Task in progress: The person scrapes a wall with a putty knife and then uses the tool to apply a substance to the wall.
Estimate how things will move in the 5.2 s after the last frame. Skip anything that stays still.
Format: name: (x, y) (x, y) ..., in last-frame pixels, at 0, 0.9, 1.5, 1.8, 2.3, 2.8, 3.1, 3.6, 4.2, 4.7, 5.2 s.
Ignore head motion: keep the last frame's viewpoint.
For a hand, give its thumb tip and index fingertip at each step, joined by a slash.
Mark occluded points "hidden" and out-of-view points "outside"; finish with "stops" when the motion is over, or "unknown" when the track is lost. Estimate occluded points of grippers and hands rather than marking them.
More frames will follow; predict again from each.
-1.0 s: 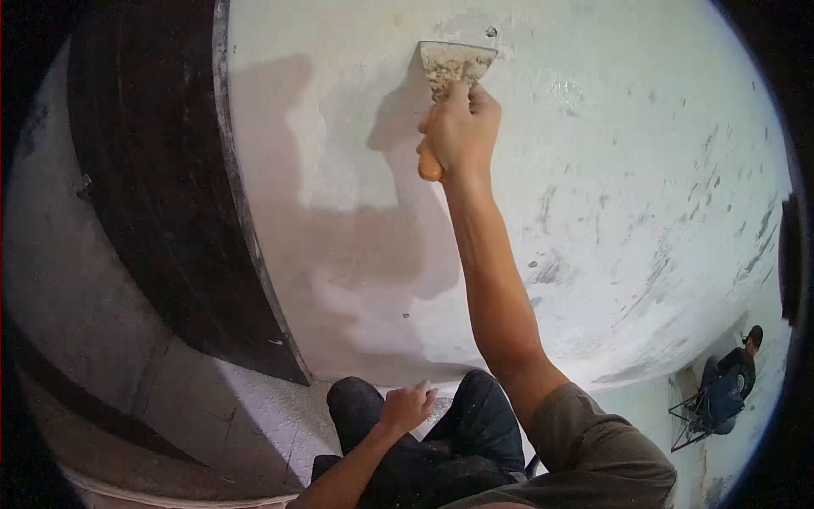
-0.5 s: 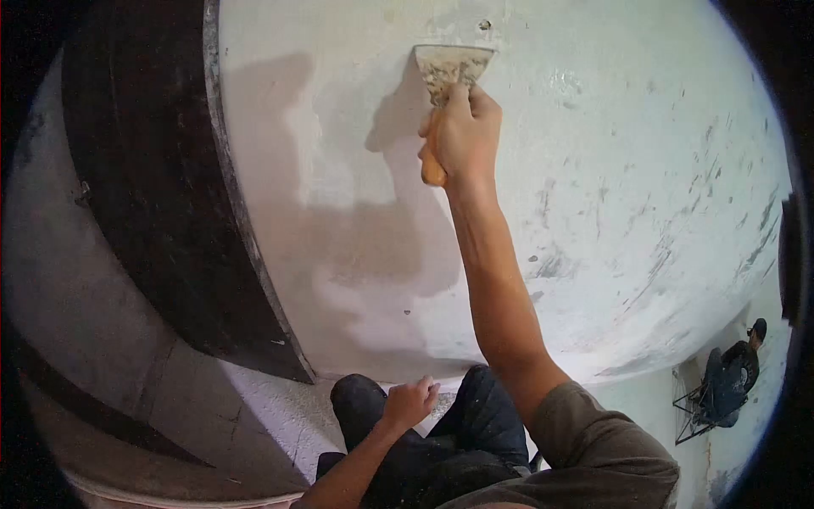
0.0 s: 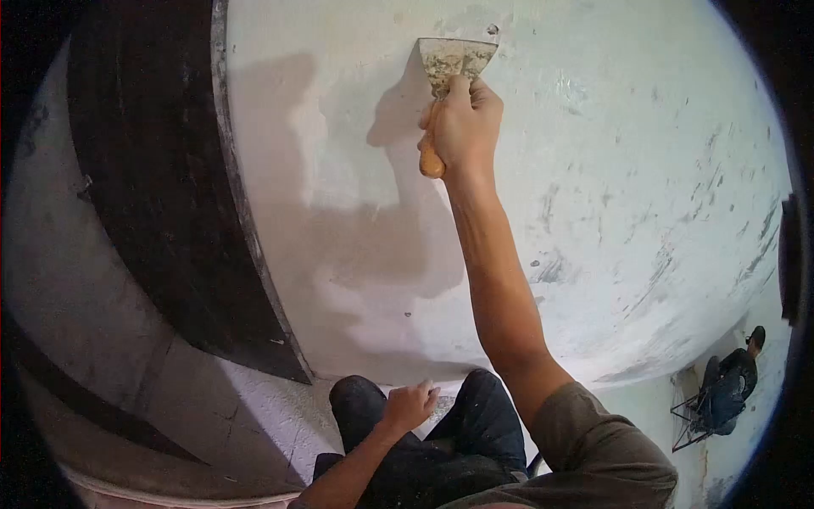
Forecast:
putty knife with orange handle: (450, 83) (441, 69) (448, 85) (447, 79) (445, 84) (459, 94) (443, 83) (433, 87) (436, 88) (417, 94) (436, 95)
right hand: (459, 76)/(439, 88) (450, 64)/(432, 80) (455, 80)/(435, 96) (456, 72)/(438, 84) (451, 78)/(435, 91) (459, 90)/(443, 100) (446, 80)/(433, 95) (439, 84)/(428, 102) (439, 88)/(433, 110) (416, 94)/(414, 110) (434, 94)/(429, 109)

